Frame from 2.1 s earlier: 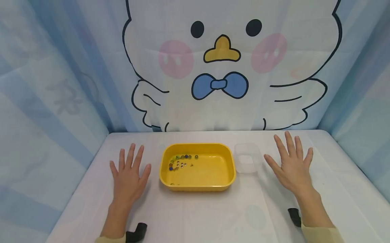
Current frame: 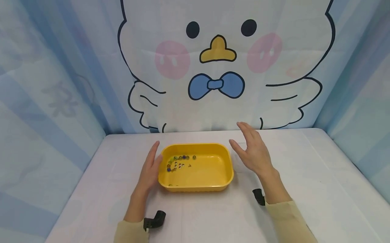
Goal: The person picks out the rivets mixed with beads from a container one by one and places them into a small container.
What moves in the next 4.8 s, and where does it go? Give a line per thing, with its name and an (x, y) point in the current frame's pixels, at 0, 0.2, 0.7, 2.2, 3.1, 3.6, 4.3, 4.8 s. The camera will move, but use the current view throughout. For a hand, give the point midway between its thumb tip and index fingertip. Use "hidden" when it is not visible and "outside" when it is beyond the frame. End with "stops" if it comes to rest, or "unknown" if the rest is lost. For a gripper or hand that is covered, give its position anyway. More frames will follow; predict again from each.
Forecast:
right hand: (235, 132) (230, 133) (218, 136) (195, 149) (190, 146) (187, 144) (183, 145) (185, 153)

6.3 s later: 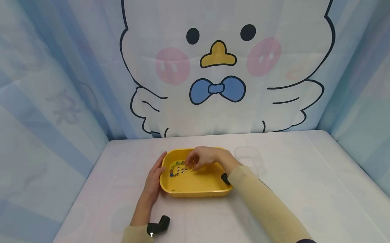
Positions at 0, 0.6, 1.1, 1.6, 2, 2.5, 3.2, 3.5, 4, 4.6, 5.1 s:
small metal rivet: (193, 171) hidden hidden hidden hidden (190, 170) (189, 167) (187, 164) (189, 155) (197, 148) (207, 144)
right hand: (191, 168) (191, 170) (191, 170) (193, 171) (192, 170) (191, 169) (190, 167) (189, 164) (191, 154) (199, 148) (208, 145)

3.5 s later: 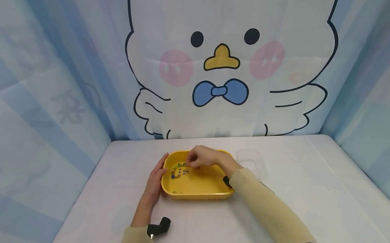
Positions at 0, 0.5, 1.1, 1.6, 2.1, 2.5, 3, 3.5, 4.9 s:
small metal rivet: (190, 166) (192, 156) (200, 149) (210, 146) (225, 143) (234, 145) (243, 149) (248, 158) (243, 168)
right hand: (191, 166) (193, 156) (201, 149) (211, 147) (226, 143) (235, 145) (243, 148) (247, 153) (228, 143)

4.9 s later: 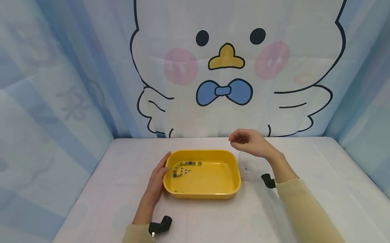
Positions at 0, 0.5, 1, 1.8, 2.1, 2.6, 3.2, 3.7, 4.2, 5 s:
right hand: (231, 144) (220, 145) (208, 145) (193, 146) (190, 148) (186, 151) (185, 156) (185, 159) (188, 166) (189, 171)

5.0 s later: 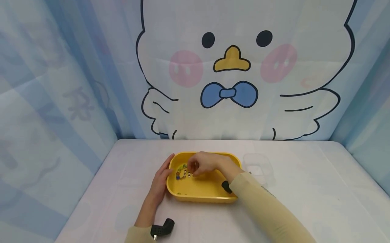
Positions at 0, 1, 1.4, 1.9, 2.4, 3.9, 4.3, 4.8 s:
small metal rivet: hidden hidden hidden (189, 173) (188, 170) (196, 155) (202, 150) (211, 149)
right hand: (193, 173) (193, 175) (193, 174) (191, 172) (189, 170) (198, 156) (204, 151) (213, 149)

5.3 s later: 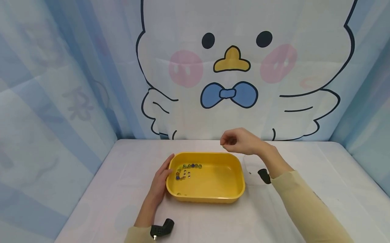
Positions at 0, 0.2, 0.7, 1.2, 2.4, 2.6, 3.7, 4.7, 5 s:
small metal rivet: (222, 146) (228, 146) (242, 149) (249, 156) (250, 173) (250, 173) hidden hidden hidden
right hand: (224, 147) (230, 147) (243, 151) (249, 157) (243, 154) (238, 152) (214, 148) (197, 154) (192, 159)

